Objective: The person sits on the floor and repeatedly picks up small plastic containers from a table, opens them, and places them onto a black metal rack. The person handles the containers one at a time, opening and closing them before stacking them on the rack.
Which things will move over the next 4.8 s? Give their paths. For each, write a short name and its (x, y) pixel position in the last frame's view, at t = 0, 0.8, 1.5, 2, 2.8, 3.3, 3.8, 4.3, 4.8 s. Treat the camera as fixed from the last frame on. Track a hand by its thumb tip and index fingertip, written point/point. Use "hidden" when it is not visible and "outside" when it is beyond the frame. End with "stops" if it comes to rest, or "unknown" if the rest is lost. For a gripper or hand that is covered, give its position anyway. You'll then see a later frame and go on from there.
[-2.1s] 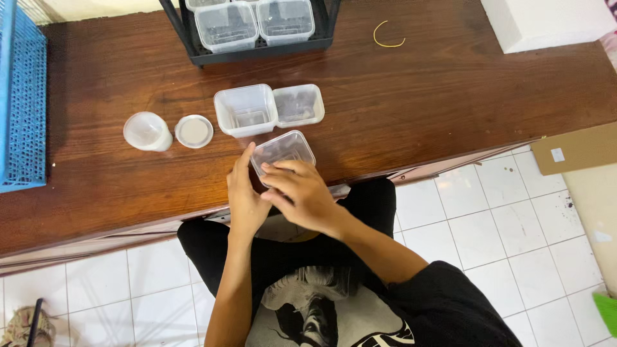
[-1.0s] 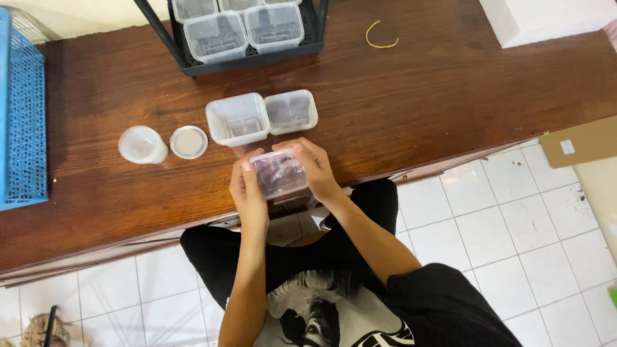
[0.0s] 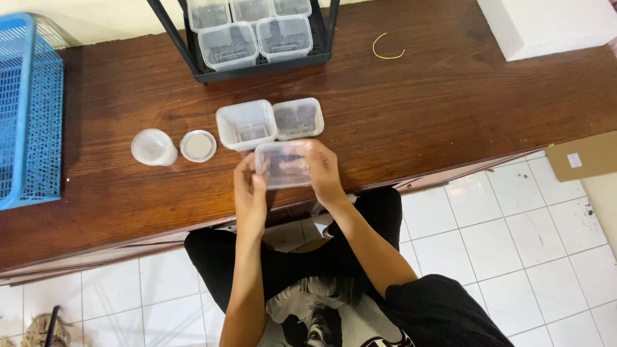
clear plastic container with hinged lid: (284, 165) (268, 166) (270, 171) (265, 167) (227, 4) outside outside outside hidden
left hand: (258, 173)/(254, 156) (257, 180)/(260, 170) (264, 188)/(253, 164) (244, 175)/(232, 164) (227, 32)/(202, 10) (222, 26)/outside (222, 27)/outside (239, 58)/(182, 11) (255, 145)/(250, 86)
right hand: (308, 145)/(290, 146) (288, 192)/(282, 142) (300, 169)/(280, 147) (286, 190)/(287, 156) (240, 34)/(244, 3) (220, 23)/outside (221, 25)/outside (252, 39)/(253, 13) (289, 138)/(288, 89)

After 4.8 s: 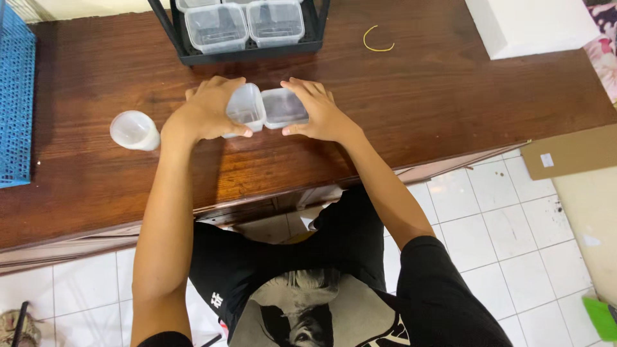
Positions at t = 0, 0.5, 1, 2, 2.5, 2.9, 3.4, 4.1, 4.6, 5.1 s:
clear plastic container with hinged lid: (245, 108) (247, 105) (256, 128) (265, 168) (265, 167) (264, 171) (260, 173) (254, 178) stops
left hand: (249, 139)/(245, 79) (247, 134)/(246, 77) (263, 165)/(257, 98) (268, 201)/(228, 143) (268, 196)/(236, 144) (269, 198)/(237, 146) (264, 200)/(237, 148) (269, 199)/(235, 150) (268, 198)/(237, 151) (262, 195)/(234, 150)
right hand: (284, 133)/(284, 83) (289, 133)/(290, 87) (303, 153)/(304, 109) (324, 179)/(324, 134) (317, 185)/(319, 135) (278, 200)/(270, 150) (259, 205)/(249, 154) (245, 214)/(231, 163) (247, 214)/(237, 170) (246, 211)/(238, 173)

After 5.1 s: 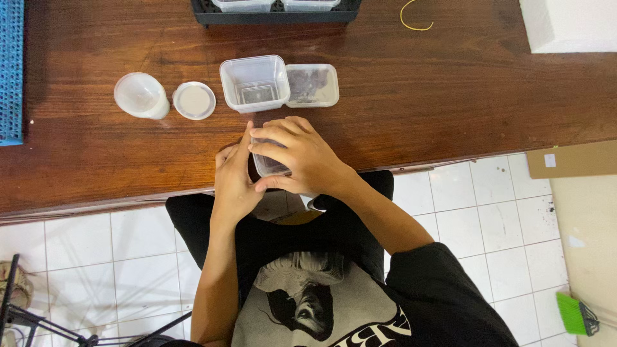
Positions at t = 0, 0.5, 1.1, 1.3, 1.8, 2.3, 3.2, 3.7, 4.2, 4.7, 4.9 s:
clear plastic container with hinged lid: (275, 155) (278, 155) (284, 150) (283, 152) (288, 149) (289, 142) (290, 141) (291, 143) (303, 123) (308, 110) (324, 83)
left hand: (275, 174)/(249, 122) (269, 177)/(252, 124) (272, 178)/(255, 124) (272, 177)/(255, 125) (278, 173)/(254, 121) (290, 171)/(253, 111) (271, 153)/(256, 110) (263, 143)/(263, 118) (285, 140)/(266, 119) (283, 121)/(274, 98) (311, 104)/(293, 66)
right hand: (261, 192)/(254, 150) (263, 178)/(258, 153) (269, 176)/(256, 149) (271, 176)/(268, 140) (295, 151)/(300, 116) (320, 133)/(298, 118) (318, 147)/(295, 113) (316, 128)/(296, 120) (324, 151)/(324, 115) (314, 150)/(330, 111) (321, 122)/(362, 78)

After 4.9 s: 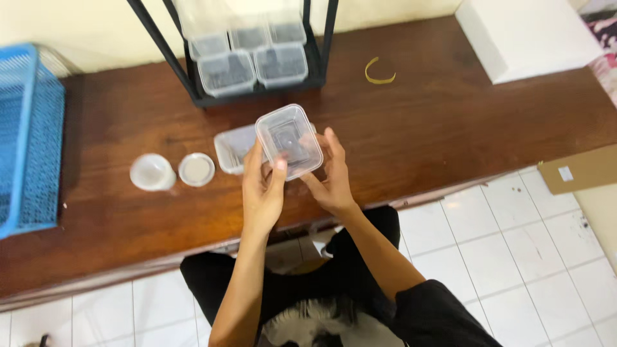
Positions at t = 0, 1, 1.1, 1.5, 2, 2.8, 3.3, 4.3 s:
clear plastic container with hinged lid: (289, 142) (256, 25) (256, 26) (252, 25) (246, 27) hidden hidden hidden
clear plastic container with hinged lid: (235, 150) (235, 150) (235, 150) (235, 150) (235, 150) (253, 143) (251, 138) (282, 184)
left hand: (281, 159)/(265, 131) (266, 48)/(231, 28) (265, 49)/(229, 24) (261, 54)/(235, 27) (265, 85)/(242, 54) (263, 165)/(257, 117) (262, 162)/(257, 109) (294, 224)/(288, 166)
right hand: (298, 172)/(324, 132) (266, 42)/(269, 14) (263, 41)/(268, 14) (257, 41)/(263, 13) (268, 72)/(268, 52) (293, 163)/(288, 125) (297, 161)/(292, 123) (333, 206)/(330, 154)

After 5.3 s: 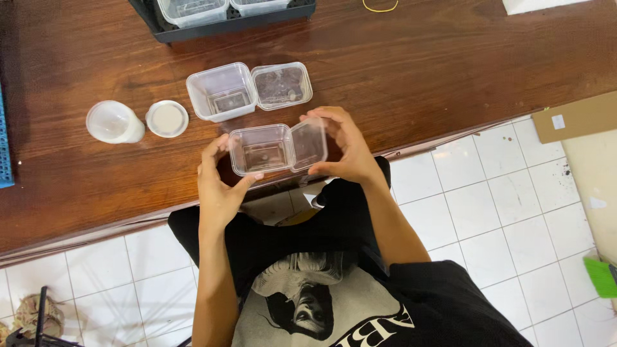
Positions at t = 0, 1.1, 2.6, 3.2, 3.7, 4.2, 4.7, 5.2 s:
left hand: (261, 175)/(226, 136) (256, 180)/(228, 144) (255, 180)/(229, 147) (267, 190)/(230, 146) (261, 176)/(228, 134) (229, 142)/(232, 142) (248, 156)/(238, 128) (232, 153)/(237, 128)
right hand: (308, 176)/(314, 113) (240, 196)/(227, 138) (236, 180)/(230, 150) (240, 175)/(234, 151) (293, 121)/(266, 125) (287, 127)/(263, 135) (287, 137)/(266, 120) (269, 173)/(263, 118)

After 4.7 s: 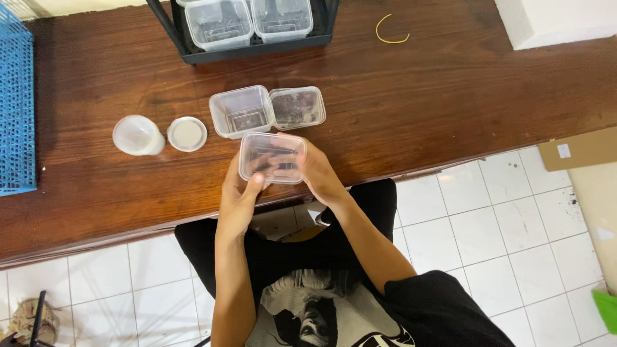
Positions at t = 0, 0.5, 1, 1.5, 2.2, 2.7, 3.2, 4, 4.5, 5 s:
clear plastic container with hinged lid: (272, 158) (267, 160) (264, 160) (256, 165) (261, 149) (314, 4) outside outside outside hidden
clear plastic container with hinged lid: (242, 110) (242, 110) (242, 110) (242, 110) (242, 110) (242, 110) (242, 110) (242, 110) (242, 110) (245, 97)
left hand: (261, 172)/(252, 144) (247, 168)/(252, 144) (261, 177)/(254, 148) (242, 162)/(246, 144) (239, 151)/(241, 146) (305, 47)/(278, 13) outside outside (259, 76)/(238, 40) (250, 131)/(235, 71)
right hand: (300, 155)/(280, 137) (281, 188)/(277, 136) (300, 152)/(276, 141) (293, 163)/(282, 151) (278, 194)/(285, 139) (315, 51)/(331, 6) outside outside (283, 68)/(274, 31) (297, 130)/(293, 77)

